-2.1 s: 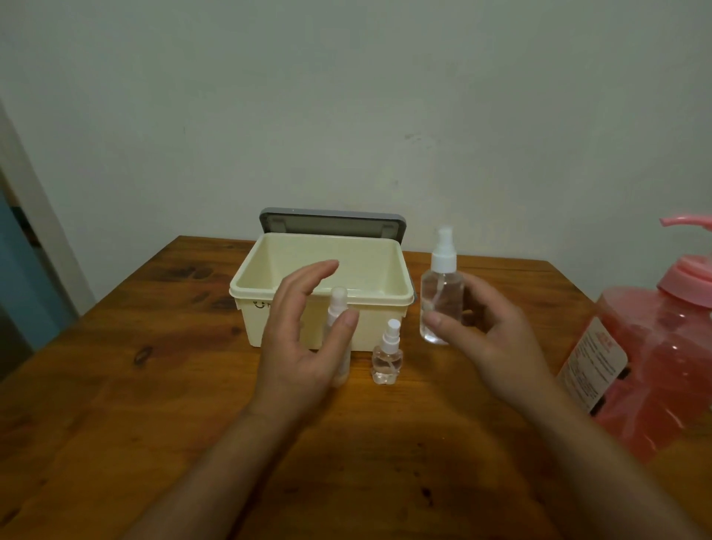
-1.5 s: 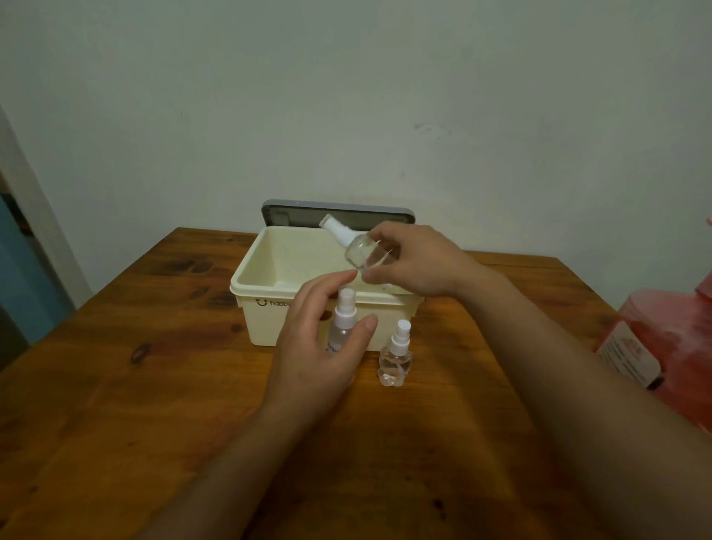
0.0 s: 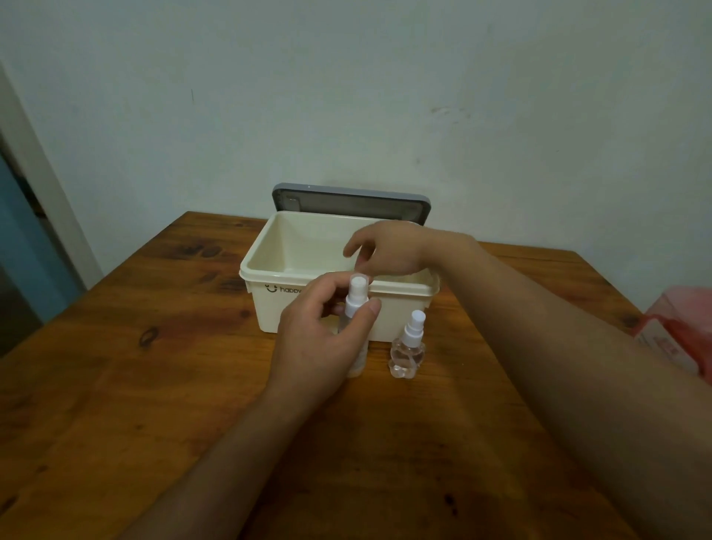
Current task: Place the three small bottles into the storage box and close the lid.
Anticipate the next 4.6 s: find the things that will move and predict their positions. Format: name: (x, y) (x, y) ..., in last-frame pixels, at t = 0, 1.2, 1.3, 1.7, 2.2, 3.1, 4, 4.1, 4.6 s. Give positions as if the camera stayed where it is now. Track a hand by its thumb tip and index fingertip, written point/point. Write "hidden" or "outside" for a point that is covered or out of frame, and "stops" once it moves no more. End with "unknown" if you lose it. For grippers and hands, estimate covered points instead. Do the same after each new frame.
slim labeled spray bottle: (354, 326) (337, 256) (347, 231) (360, 238) (351, 272) (354, 276) hidden hidden hidden
small bear-shaped spray bottle: (407, 350) (407, 350) (407, 350) (407, 350) (407, 347) (402, 328) (339, 259) (340, 254) (362, 267)
left hand: (374, 299)/(369, 280) (277, 240)/(283, 231) (270, 245)/(285, 236) (435, 350)/(417, 303) (439, 363)/(416, 304) (422, 337)/(406, 310) (344, 263)/(337, 248) (340, 263)/(334, 245) (339, 272)/(345, 268)
right hand: (352, 270)/(341, 253) (341, 265)/(334, 258) (350, 242)/(345, 235) (357, 252)/(365, 241) (358, 277)/(364, 270) (350, 257)/(351, 254) (352, 276)/(330, 249) (352, 272)/(333, 244) (364, 273)/(356, 258)

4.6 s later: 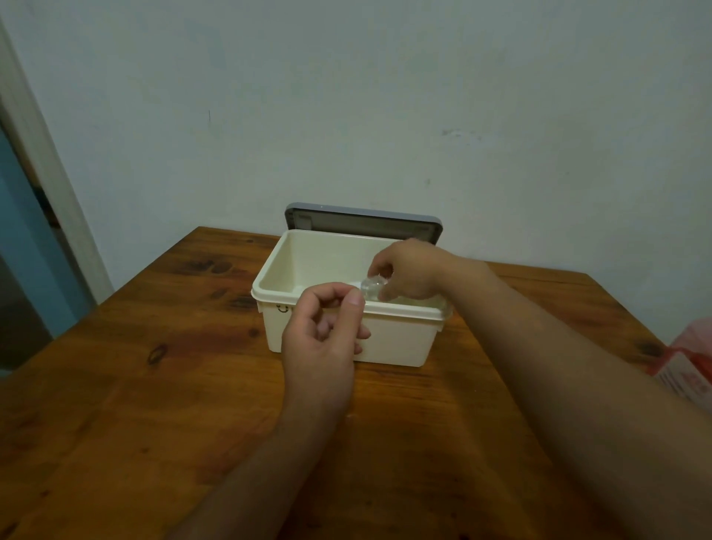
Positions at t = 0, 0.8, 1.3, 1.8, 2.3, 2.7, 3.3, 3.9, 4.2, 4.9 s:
gray box lid: (364, 225) (364, 225) (364, 225) (364, 225) (360, 224) (363, 226) (356, 238) (354, 254) (354, 262) (353, 267)
left hand: (352, 295)/(358, 291) (356, 295)/(365, 298) (359, 299)/(368, 301) (288, 222)/(293, 222) (286, 195)/(271, 195) (293, 199)/(285, 201) (273, 238)/(270, 220) (276, 278)/(266, 242) (276, 294)/(266, 255) (270, 293)/(265, 265)
right hand: (375, 294)/(366, 277) (374, 299)/(360, 291) (367, 281)/(358, 266) (450, 212)/(448, 200) (437, 218)/(447, 217) (433, 217)/(436, 218) (446, 247)/(442, 236) (449, 285)/(450, 258) (446, 302)/(452, 267) (449, 311)/(453, 279)

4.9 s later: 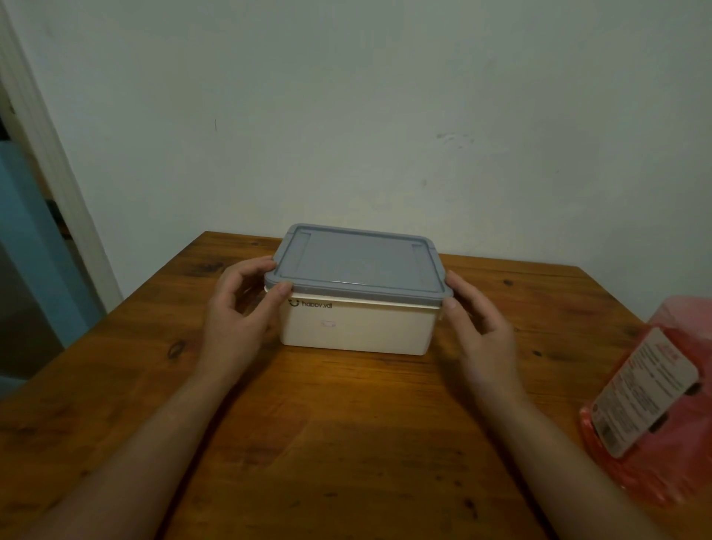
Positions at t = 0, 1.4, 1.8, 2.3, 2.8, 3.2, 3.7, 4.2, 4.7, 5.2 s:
left hand: (283, 288)/(277, 262) (299, 252)/(304, 260) (300, 253)/(306, 262) (291, 251)/(309, 257) (287, 262)/(281, 255) (290, 268)/(271, 246) (289, 269)/(277, 240) (287, 270)/(284, 239) (259, 267)/(281, 265) (270, 259)/(285, 262)
right hand: (448, 300)/(450, 270) (425, 265)/(415, 272) (423, 266)/(416, 271) (429, 264)/(408, 270) (424, 277)/(450, 264) (426, 280)/(449, 260) (429, 281)/(447, 256) (430, 282)/(444, 256) (442, 280)/(440, 279) (438, 274)/(438, 276)

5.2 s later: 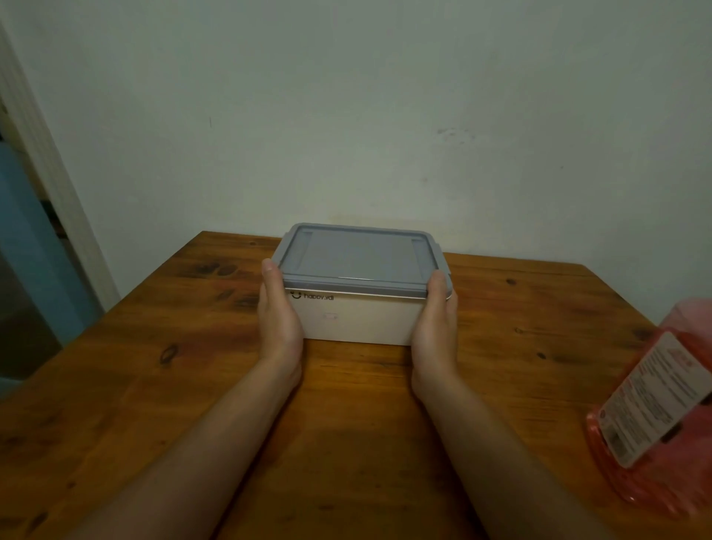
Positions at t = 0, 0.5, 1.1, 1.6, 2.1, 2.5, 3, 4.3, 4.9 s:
gray box lid: (360, 256) (364, 236) (366, 224) (366, 219) (366, 217) (367, 217) stops
cream storage box: (358, 302) (361, 276) (362, 259) (363, 252) (362, 250) (363, 249) (364, 249) (370, 250) (370, 250)
left hand: (264, 261)/(281, 263) (284, 236)/(301, 247) (297, 220)/(319, 237) (300, 216)/(321, 234) (302, 213)/(324, 232) (303, 212)/(323, 231) (303, 211)/(309, 225) (432, 249)/(422, 224) (620, 286)/(589, 250)
right hand: (439, 274)/(439, 276) (431, 249)/(432, 256) (426, 231)/(429, 242) (424, 224)/(429, 235) (423, 222)/(427, 234) (422, 221)/(427, 235) (424, 222)/(432, 240) (501, 204)/(504, 188) outside

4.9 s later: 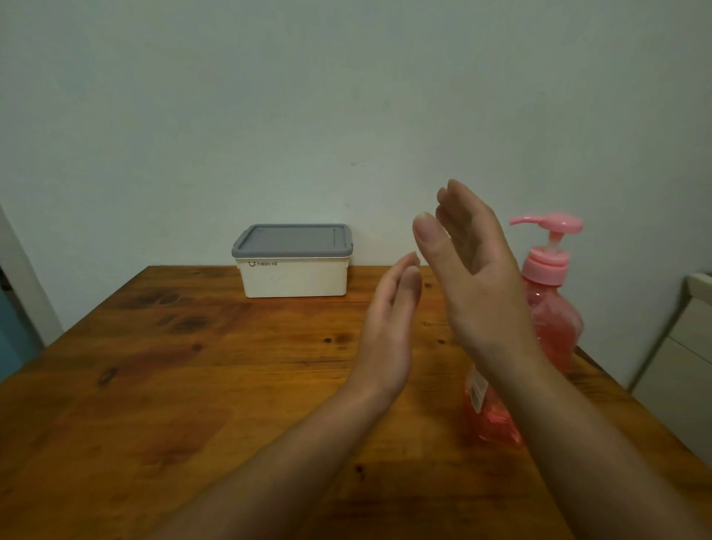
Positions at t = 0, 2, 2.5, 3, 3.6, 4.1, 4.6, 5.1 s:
pink pump bottle: (542, 330) hidden hidden (425, 293) (389, 261) (380, 245) (375, 233) (371, 229)

